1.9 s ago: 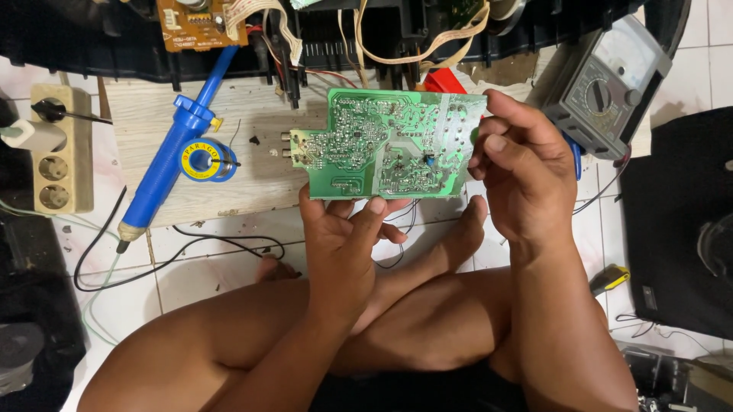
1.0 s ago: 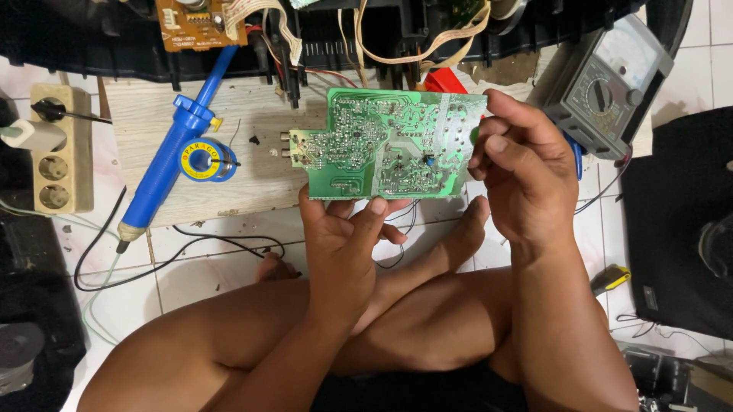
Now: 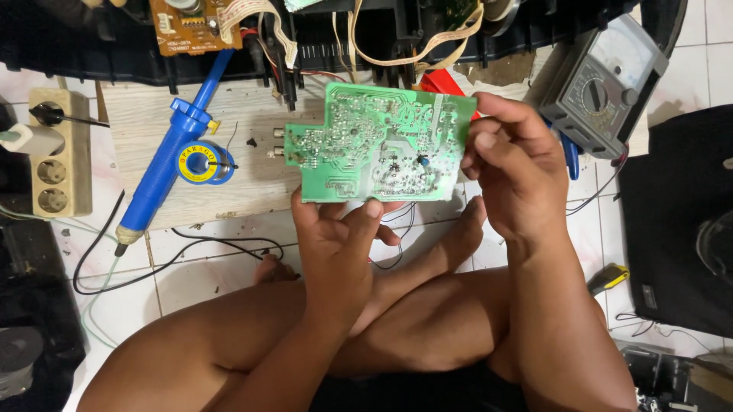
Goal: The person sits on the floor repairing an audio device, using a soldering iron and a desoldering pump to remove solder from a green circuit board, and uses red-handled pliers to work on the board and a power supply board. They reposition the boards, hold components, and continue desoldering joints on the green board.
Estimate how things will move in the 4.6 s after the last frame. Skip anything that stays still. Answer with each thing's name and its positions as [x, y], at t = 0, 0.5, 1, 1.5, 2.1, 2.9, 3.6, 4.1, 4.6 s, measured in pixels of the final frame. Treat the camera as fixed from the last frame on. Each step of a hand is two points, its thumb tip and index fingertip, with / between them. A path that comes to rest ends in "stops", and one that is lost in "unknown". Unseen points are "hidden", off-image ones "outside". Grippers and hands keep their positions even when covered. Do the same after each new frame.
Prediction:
green circuit board with brown component side: [384, 144] [386, 149] [399, 152] [380, 143] [377, 144] [378, 146] [355, 136] [359, 135] [366, 141]
left hand: [376, 212]/[335, 173] [380, 216]/[358, 182] [435, 245]/[413, 171] [338, 185]/[341, 165] [358, 189]/[358, 166] [362, 186]/[357, 164] [360, 188]/[358, 167] [358, 189]/[353, 168] [369, 195]/[360, 167]
right hand: [487, 143]/[484, 104] [456, 136]/[426, 126] [527, 123]/[452, 109] [477, 129]/[462, 133] [468, 131]/[457, 137] [466, 136]/[451, 137] [425, 152]/[419, 134] [422, 155]/[426, 130] [445, 143]/[440, 122]

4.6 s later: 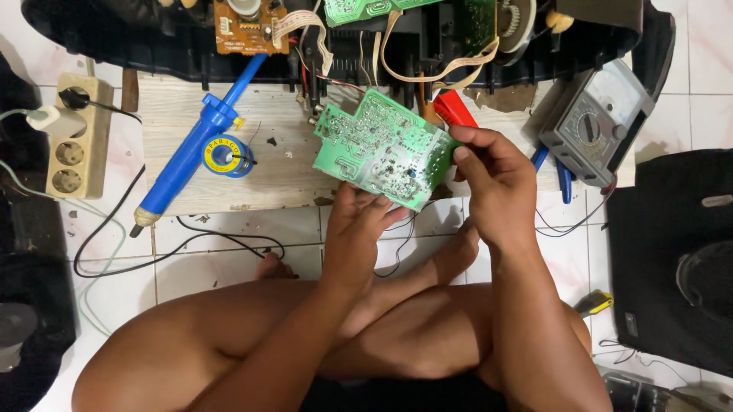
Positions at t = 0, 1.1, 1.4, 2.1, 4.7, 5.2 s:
cream power strip: [78, 136] [78, 136] [78, 136] [78, 136] [23, 141] [13, 88]
left hand: [386, 199]/[376, 173] [374, 186]/[376, 165] [367, 184]/[368, 162] [370, 235]/[345, 184] [7, 3]/[31, 14] outside/[8, 14]
right hand: [458, 155]/[455, 136] [466, 149]/[465, 132] [457, 150]/[458, 135] [462, 170]/[465, 144] unknown

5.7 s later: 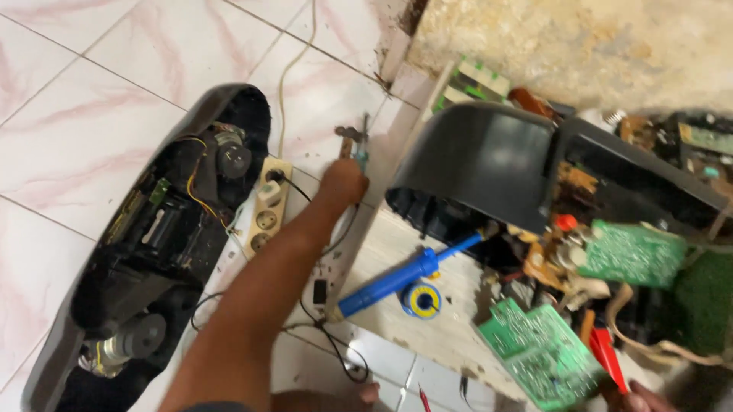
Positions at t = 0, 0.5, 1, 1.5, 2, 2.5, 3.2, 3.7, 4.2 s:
teal-handled soldering iron: [362, 154] [257, 349] outside outside outside outside outside outside outside
blue and yellow solder spool: [421, 301] [421, 301] [421, 301] [421, 301] [421, 301] [421, 301] [421, 332] outside outside
left hand: [359, 175]/[354, 180] [274, 390]/[283, 354] outside outside outside outside [447, 369]/[465, 334] outside outside
right hand: [653, 399]/[647, 386] outside outside outside outside outside outside outside outside

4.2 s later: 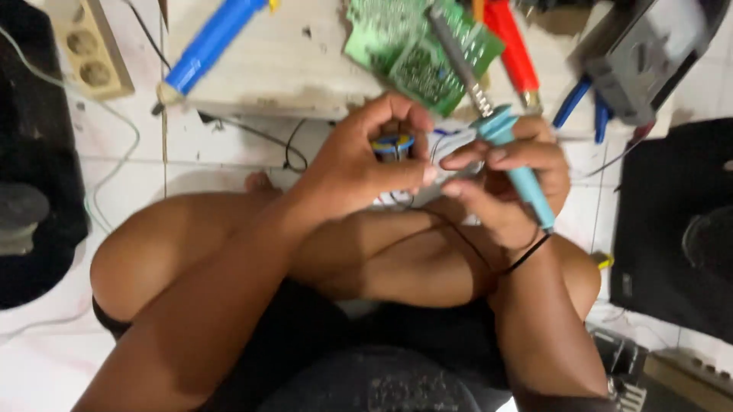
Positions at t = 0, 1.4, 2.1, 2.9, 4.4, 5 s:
teal-handled soldering iron: [496, 126] [504, 108] [492, 105] [488, 103] [480, 101] [476, 102]
blue and yellow solder spool: [393, 152] [335, 68] [337, 74] [339, 72] [341, 75] [344, 77]
left hand: [430, 182]/[430, 135] [350, 72]/[340, 49] [364, 76]/[339, 50] [363, 76]/[337, 48] [364, 79]/[337, 51] [365, 79]/[339, 55]
right hand: [453, 191]/[504, 160] [523, 118]/[530, 101] [512, 111]/[516, 101] [507, 108]/[513, 103] [498, 109]/[505, 101] [493, 110]/[498, 102]

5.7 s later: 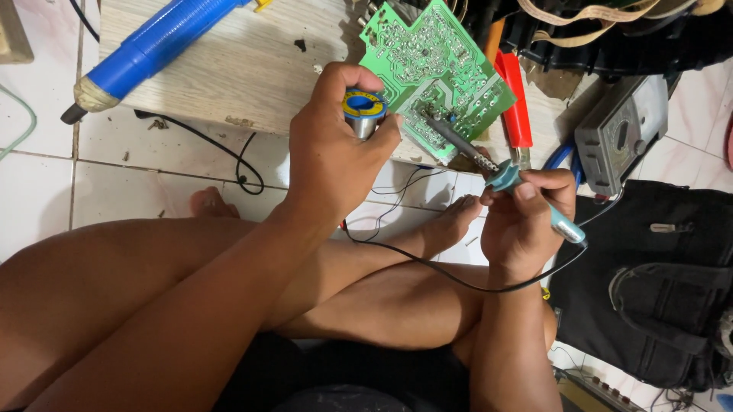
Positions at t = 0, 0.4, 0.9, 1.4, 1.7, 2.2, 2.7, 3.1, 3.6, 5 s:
teal-handled soldering iron: [504, 176] [503, 176] [502, 178] [501, 178] [500, 178] [500, 177] [498, 176] [494, 175] [494, 176] [508, 295]
blue and yellow solder spool: [363, 112] [367, 115] [367, 116] [369, 116] [369, 117] [364, 115] [363, 115] [365, 115] [367, 114] [271, 98]
left hand: [395, 124]/[375, 91] [397, 125]/[376, 93] [398, 127]/[378, 95] [397, 128]/[379, 96] [399, 128]/[378, 96] [395, 124]/[375, 94] [393, 124]/[373, 93] [394, 123]/[374, 92] [397, 123]/[377, 92] [320, 74]/outside
right hand: [526, 191]/[532, 185] [523, 190]/[530, 183] [523, 191]/[530, 184] [522, 191]/[529, 186] [520, 191]/[528, 186] [521, 191]/[527, 184] [517, 189]/[526, 184] [515, 188]/[523, 181] [513, 188]/[522, 181] [518, 314]/[535, 311]

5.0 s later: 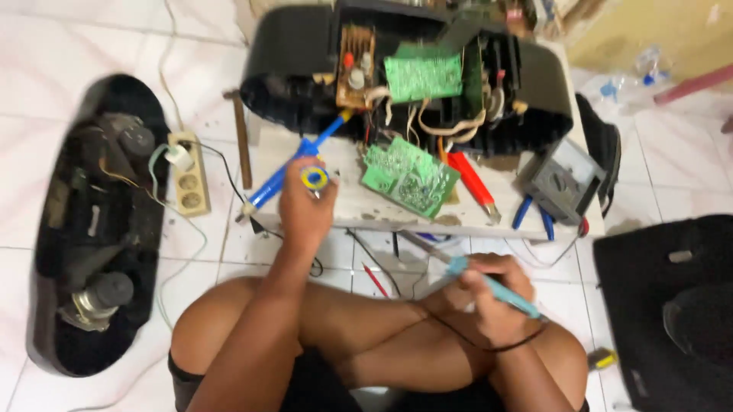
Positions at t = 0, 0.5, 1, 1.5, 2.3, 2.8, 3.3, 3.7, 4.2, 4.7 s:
teal-handled soldering iron: [458, 267] [516, 268] [498, 260] [527, 257] [515, 272] [498, 306] [507, 310] [537, 257] [454, 226] [442, 227]
blue and yellow solder spool: [314, 180] [323, 195] stops
blue desoldering pump: [282, 175] [282, 175] [314, 169] [91, 278] [219, 322] [411, 352] [469, 351] [415, 199] [328, 140] [343, 151]
left hand: [333, 185]/[314, 162] [351, 194]/[327, 176] [289, 196]/[296, 168] [99, 258]/[53, 216] [229, 367]/[211, 287] outside/[392, 325] [465, 411]/[457, 318] [430, 262]/[404, 174] [335, 167]/[334, 124] [363, 176]/[353, 140]
right hand: [468, 277]/[477, 272] [541, 270]/[536, 278] [519, 258]/[514, 263] [551, 259]/[546, 265] [538, 275]/[535, 280] [536, 321]/[523, 307] [536, 326]/[523, 315] [551, 270]/[560, 264] [463, 227]/[468, 224] [451, 230]/[459, 227]

